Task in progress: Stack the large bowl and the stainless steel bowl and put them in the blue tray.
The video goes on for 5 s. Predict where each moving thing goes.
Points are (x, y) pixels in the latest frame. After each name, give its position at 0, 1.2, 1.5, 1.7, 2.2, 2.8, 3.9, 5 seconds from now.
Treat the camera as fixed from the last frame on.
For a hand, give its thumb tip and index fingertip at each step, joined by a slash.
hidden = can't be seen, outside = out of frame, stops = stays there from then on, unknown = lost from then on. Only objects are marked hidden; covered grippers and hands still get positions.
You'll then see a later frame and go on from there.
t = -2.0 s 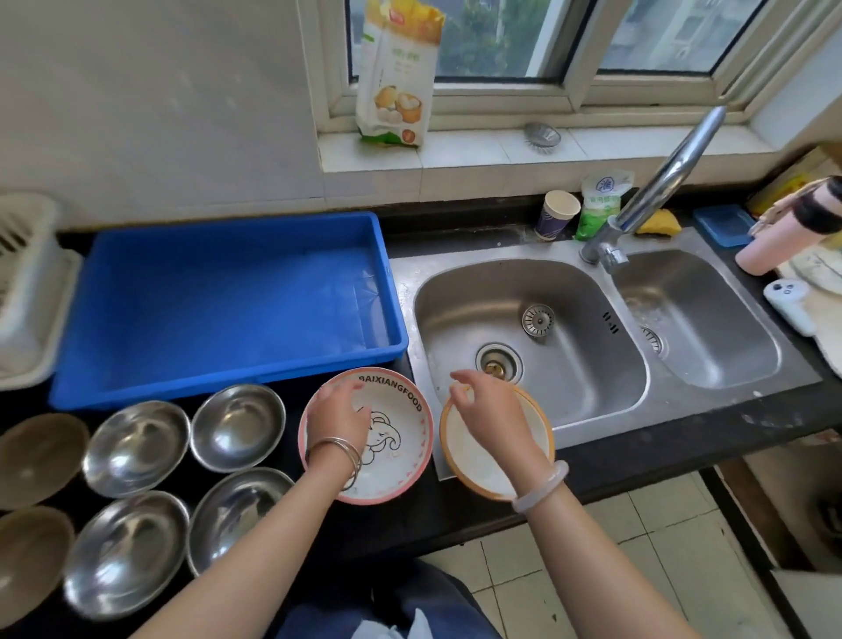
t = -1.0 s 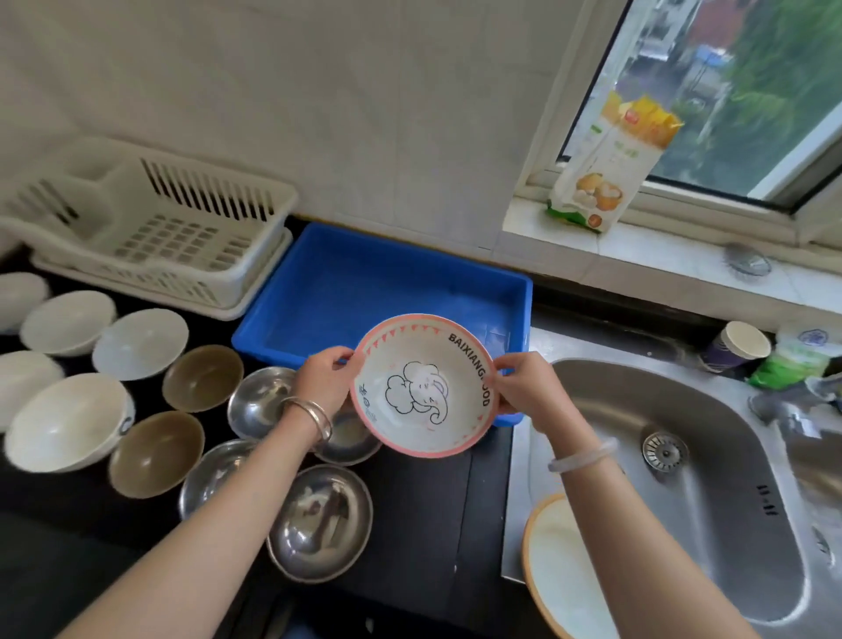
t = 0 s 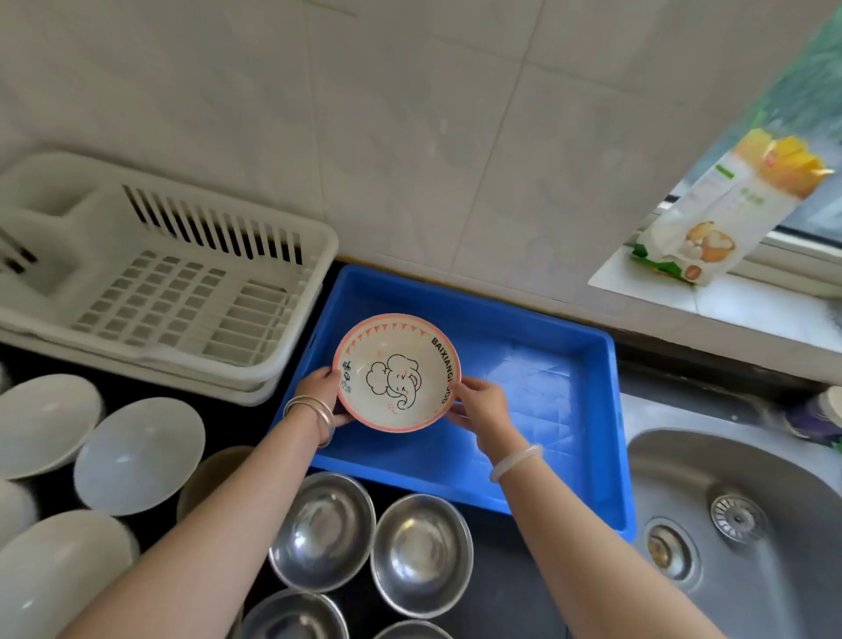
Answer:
pink-rimmed elephant bowl: (397, 373) (392, 342) (400, 383) stops
orange-rimmed large bowl: outside outside outside outside outside (667, 596) (393, 333) (392, 332)
left hand: (344, 375)/(352, 369) (361, 381)/(356, 368) (452, 448)/(445, 422) (576, 551)/(577, 527) outside (599, 556)/(595, 539) (350, 344)/(351, 334) (361, 461)/(358, 447)
right hand: (450, 384)/(443, 382) (446, 368)/(442, 366) (542, 444)/(526, 441) (665, 569)/(648, 552) outside (731, 608)/(724, 615) (448, 334)/(438, 333) (474, 412)/(459, 411)

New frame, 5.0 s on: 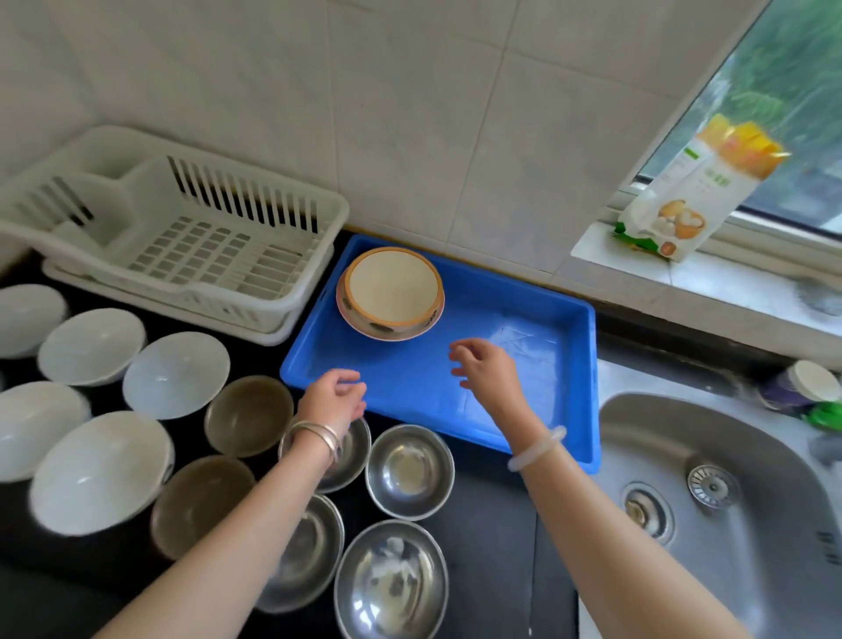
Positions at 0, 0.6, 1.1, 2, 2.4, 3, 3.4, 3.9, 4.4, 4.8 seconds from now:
stainless steel bowl: (409, 472) (411, 472) (437, 472) (445, 510) (439, 504) (470, 406) (478, 361) (478, 339) (482, 310) (481, 303)
stainless steel bowl: (391, 581) (392, 580) (404, 569) (421, 504) (435, 511) (468, 414) (476, 371) (476, 350) (480, 320) (479, 312)
left hand: (360, 385)/(359, 376) (372, 531)/(381, 512) (382, 516)/(382, 509) (394, 497)/(392, 477) (396, 497)/(394, 475) (426, 394)/(425, 385) (443, 351)/(442, 350) (445, 343)/(449, 347) (454, 323)/(455, 323) (455, 317)/(450, 311)
right hand: (459, 349)/(446, 349) (445, 481)/(440, 483) (485, 487)/(473, 495) (484, 508)/(485, 514) (473, 500)/(475, 497) (507, 407)/(506, 410) (509, 363)/(507, 369) (505, 349)/(503, 356) (509, 322)/(505, 332) (515, 316)/(503, 322)

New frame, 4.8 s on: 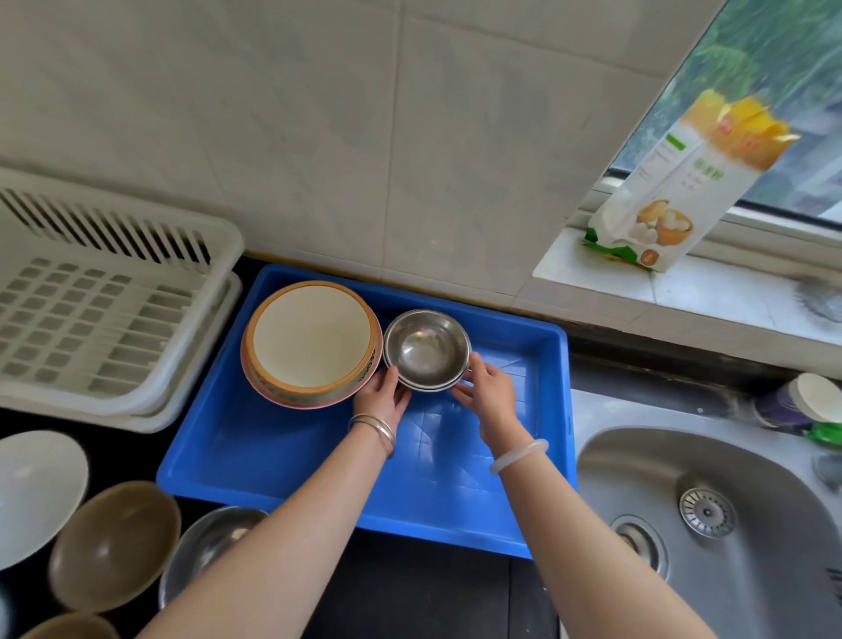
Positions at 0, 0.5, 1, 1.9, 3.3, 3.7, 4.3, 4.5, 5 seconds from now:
stainless steel bowl: (426, 348) (425, 379) stops
stainless steel bowl: (210, 552) (210, 552) (210, 552) (233, 638) (340, 497) (437, 376) (431, 344) stops
stainless steel bowl: outside outside outside outside (326, 546) (437, 392) (434, 354) stops
left hand: (395, 366)/(392, 355) (382, 411)/(379, 397) (224, 636)/(224, 614) outside (281, 510)/(284, 494) (394, 390)/(396, 375) (407, 370)/(406, 358) (409, 374)/(403, 357) (407, 376)/(396, 356)
right hand: (471, 356)/(458, 362) (470, 397)/(451, 401) (314, 565)/(303, 572) (294, 624)/(284, 638) (392, 486)/(385, 486) (477, 374)/(478, 372) (467, 344)/(465, 344) (465, 347)/(460, 344) (464, 347)/(459, 341)

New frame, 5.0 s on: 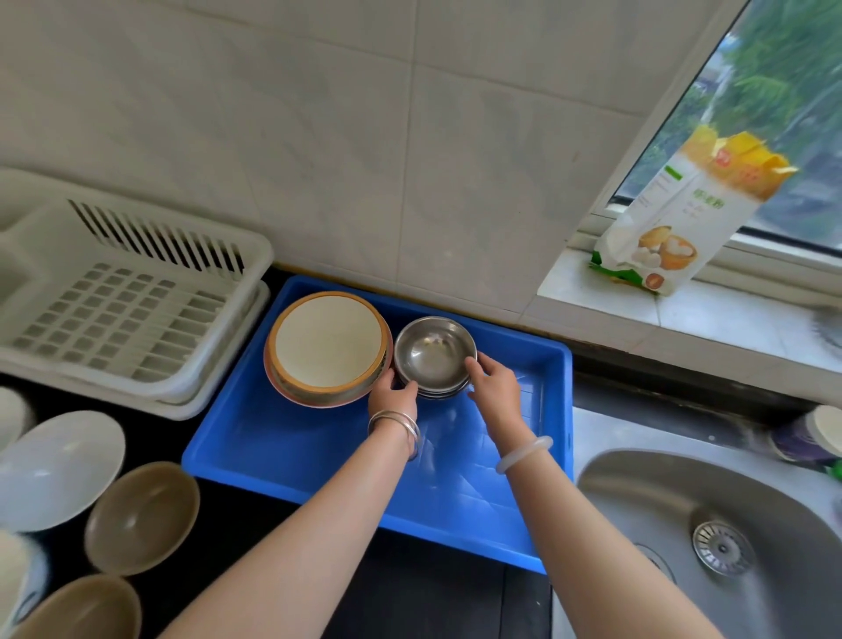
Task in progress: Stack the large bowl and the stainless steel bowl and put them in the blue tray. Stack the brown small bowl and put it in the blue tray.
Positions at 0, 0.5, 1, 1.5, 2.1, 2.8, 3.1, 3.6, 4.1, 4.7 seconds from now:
small brown bowl: (142, 518) (142, 518) (142, 518) (145, 532) outside (107, 630) (173, 549) (451, 449) (507, 421) (514, 377)
small brown bowl: (79, 611) (79, 611) (79, 611) (109, 632) outside (142, 613) (208, 529) (456, 445) (504, 426) (510, 384)
left hand: (414, 383)/(404, 364) (342, 464)/(342, 443) outside outside outside outside (112, 572)/(123, 551) (410, 455)/(412, 443) (477, 426)/(482, 416) (489, 392)/(491, 381)
right hand: (469, 359)/(465, 353) (412, 431)/(401, 433) (204, 536)/(219, 518) (207, 525)/(188, 534) (131, 602)/(126, 604) (148, 605)/(155, 577) (225, 527)/(224, 510) (484, 463)/(483, 454) (522, 457)/(514, 446) (532, 406)/(522, 396)

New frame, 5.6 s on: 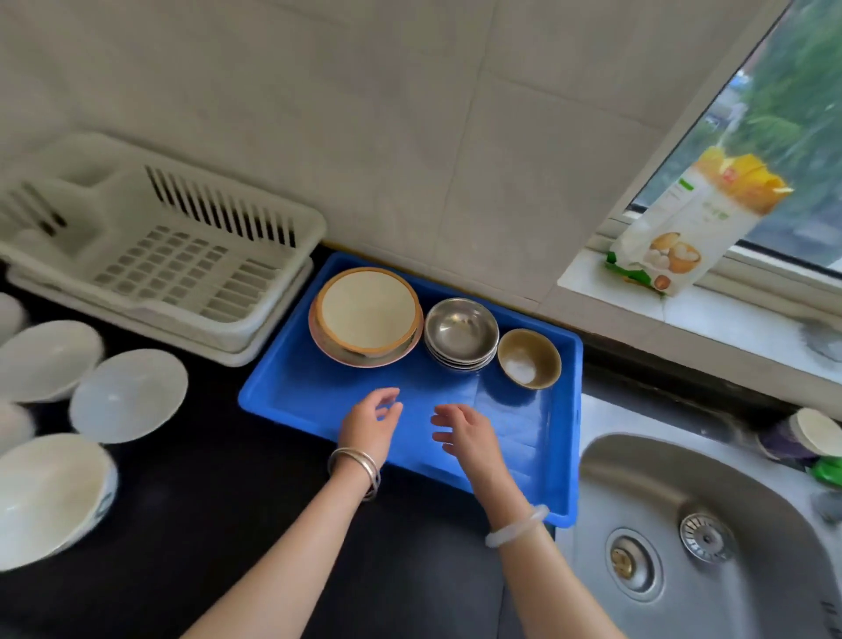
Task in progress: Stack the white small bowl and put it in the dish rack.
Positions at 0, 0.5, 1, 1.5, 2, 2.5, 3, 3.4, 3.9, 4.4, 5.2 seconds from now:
small white bowl: (129, 395) (129, 395) (144, 389) (38, 444) (40, 491) (51, 489) (31, 384) (116, 215) (161, 212) stops
white patterned bowl: (50, 501) (50, 501) (62, 488) (65, 502) (68, 496) (71, 495) (53, 394) (131, 234) (177, 240) (176, 244) (163, 244)
left hand: (396, 401)/(396, 389) (72, 519)/(53, 493) (3, 550)/outside outside outside outside outside (57, 238)/(64, 219) (122, 233)/(135, 222) (131, 234)/(140, 228) outside
right hand: (447, 412)/(431, 413) (181, 429)/(189, 428) (175, 413)/(187, 405) (102, 430)/(90, 438) (103, 467)/(97, 479) (94, 476)/(105, 451) (89, 372)/(92, 353) (162, 222)/(168, 214) (196, 207)/(199, 211) (195, 204)/(196, 213) (72, 322)/(75, 342)

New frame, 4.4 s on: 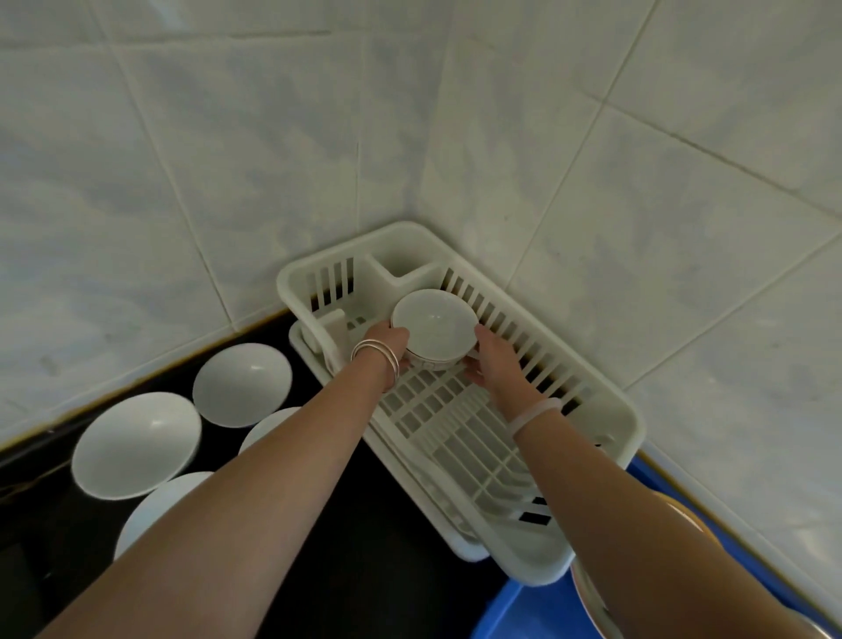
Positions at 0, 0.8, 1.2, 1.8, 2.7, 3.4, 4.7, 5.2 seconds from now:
small white bowl: (270, 430) (270, 430) (291, 459) (236, 483) (192, 530) (298, 435) (526, 409) (525, 410)
small white bowl: (155, 514) (155, 514) (193, 534) (196, 533) (196, 546) (297, 466) (519, 432) (519, 435)
left hand: (403, 337)/(407, 326) (250, 474)/(260, 446) (135, 579)/(112, 534) (136, 569)/(130, 533) (124, 563)/(134, 530) (233, 444)/(227, 422) (486, 414)/(490, 398) (476, 400)/(477, 378)
right hand: (475, 327)/(466, 332) (344, 461)/(332, 478) (323, 486)/(320, 502) (283, 496)/(274, 499) (225, 536)/(250, 499) (349, 387)/(332, 410) (551, 385)/(552, 399) (561, 387)/(554, 395)

